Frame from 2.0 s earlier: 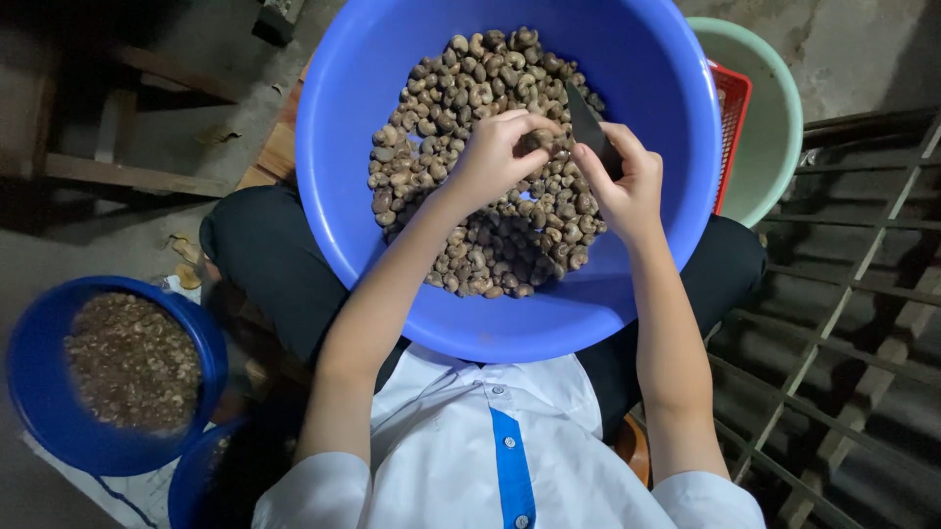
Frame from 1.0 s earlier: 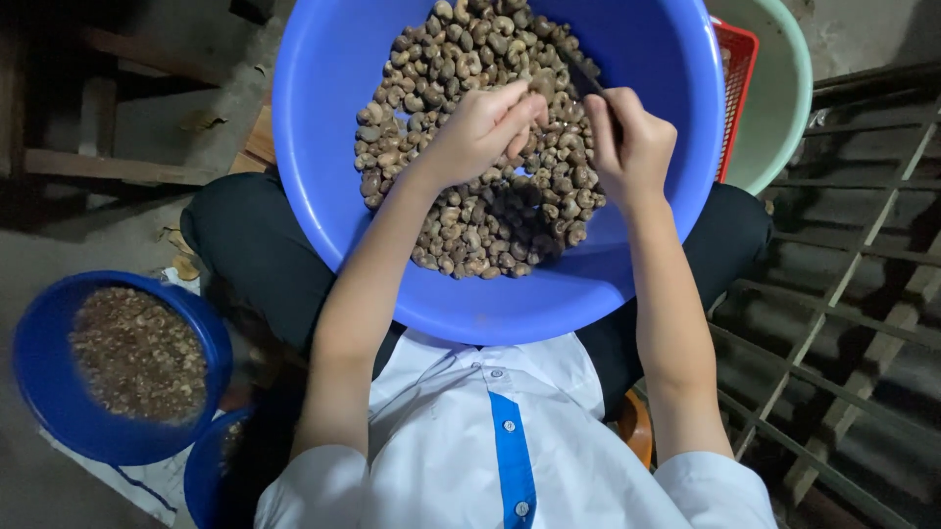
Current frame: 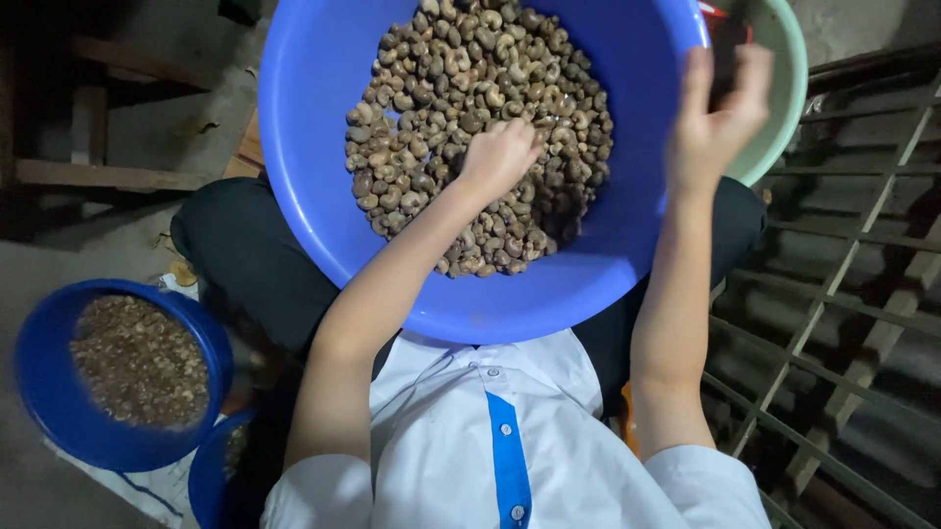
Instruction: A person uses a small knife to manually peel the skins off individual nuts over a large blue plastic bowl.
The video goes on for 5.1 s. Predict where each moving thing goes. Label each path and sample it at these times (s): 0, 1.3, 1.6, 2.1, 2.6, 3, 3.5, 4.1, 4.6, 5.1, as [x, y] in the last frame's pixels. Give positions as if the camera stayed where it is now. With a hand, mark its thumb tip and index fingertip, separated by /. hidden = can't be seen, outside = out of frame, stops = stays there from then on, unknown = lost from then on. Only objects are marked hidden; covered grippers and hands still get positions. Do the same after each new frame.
small dark-bladed knife: [725, 51] [598, 86] [570, 100] [591, 86] [585, 97] [561, 124] [619, 62] [597, 100] [819, 52] hidden
brown cashew nut: hidden [564, 116] [534, 91] [544, 116] [528, 100] [525, 110] [541, 128] [560, 134] hidden hidden
left hand: [537, 145]/[524, 137] [563, 136]/[557, 83] [538, 106]/[537, 76] [536, 128]/[541, 103] [534, 120]/[536, 104] [533, 123]/[516, 111] [548, 135]/[532, 138] [557, 149]/[555, 133] [453, 134]/[462, 115] [496, 139]/[503, 127]
right hand: [700, 49]/[709, 48] [577, 117]/[582, 126] [582, 111]/[583, 135] [575, 114]/[578, 130] [584, 115]/[574, 125] [571, 126]/[569, 136] [621, 77]/[622, 96] [573, 130]/[581, 121] [773, 49]/[785, 67] outside

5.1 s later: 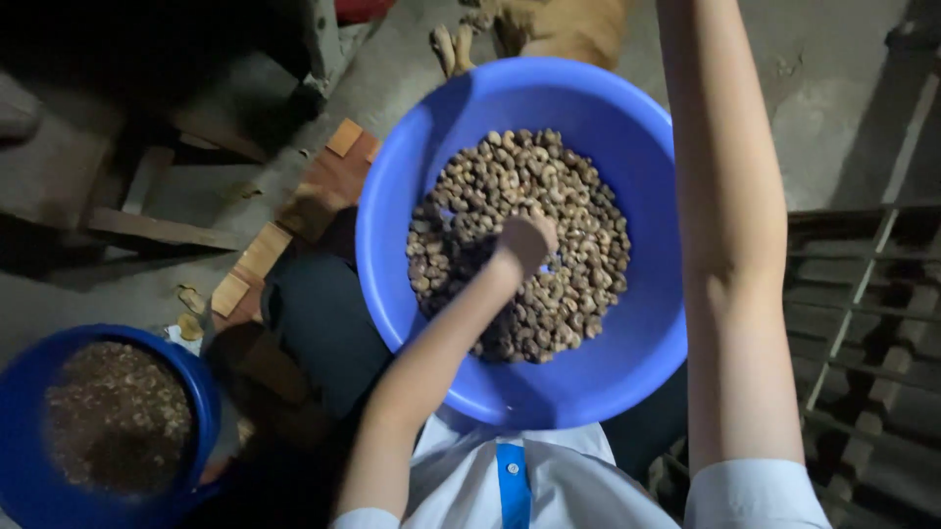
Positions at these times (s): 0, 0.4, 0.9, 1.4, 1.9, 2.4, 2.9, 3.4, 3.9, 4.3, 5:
small dark-bladed knife: hidden hidden hidden [679, 48] [639, 208] [644, 221] [644, 206] [633, 206] [646, 204] [633, 216] [634, 202]
brown cashew nut: hidden hidden hidden [592, 198] [586, 186] [598, 206] [606, 206] [610, 228] [614, 211] [602, 203] [600, 207]
left hand: [532, 243]/[539, 234] [562, 241]/[562, 244] [571, 248]/[573, 249] [594, 211]/[598, 206] [590, 196]/[592, 206] [596, 218]/[587, 205] [610, 215]/[612, 222] [609, 235]/[612, 219] [607, 224]/[606, 197] [601, 211]/[611, 211] [589, 217]/[596, 199]
right hand: outside outside outside [675, 73]/[670, 101] [648, 223]/[645, 223] [646, 228]/[648, 236] [657, 223]/[652, 233] [620, 222]/[621, 236] [622, 223]/[627, 221] [642, 226]/[631, 227] [643, 217]/[650, 228]

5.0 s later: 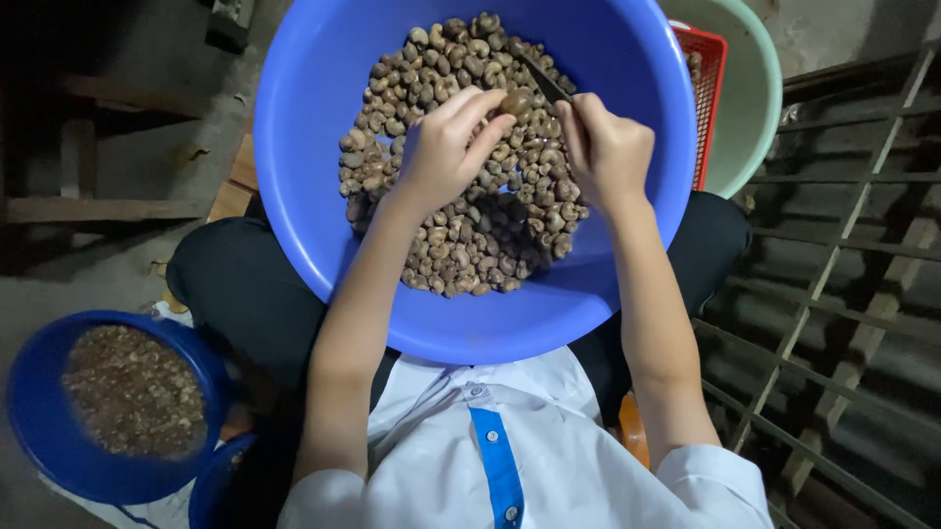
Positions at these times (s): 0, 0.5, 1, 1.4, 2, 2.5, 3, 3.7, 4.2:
small dark-bladed knife: [551, 88] [673, 59] [682, 58] [540, 110] [572, 100] [563, 104] [567, 98] [571, 97] [771, 54]
brown cashew nut: hidden hidden hidden [516, 105] [524, 107] [537, 125] [538, 121] [541, 132] hidden
left hand: [503, 118]/[508, 93] [507, 119]/[508, 96] [480, 159]/[472, 154] [516, 118]/[520, 102] [522, 124]/[521, 101] [526, 136]/[529, 126] [537, 134]/[532, 108] [532, 139]/[540, 122] [551, 287]/[573, 234]
right hand: [565, 105]/[575, 118] [632, 70]/[649, 72] [652, 58]/[675, 51] [558, 122]/[561, 124] [577, 104]/[586, 112] [541, 128]/[552, 131] [554, 125]/[553, 122] [548, 129]/[556, 137] [724, 71]/[733, 78]

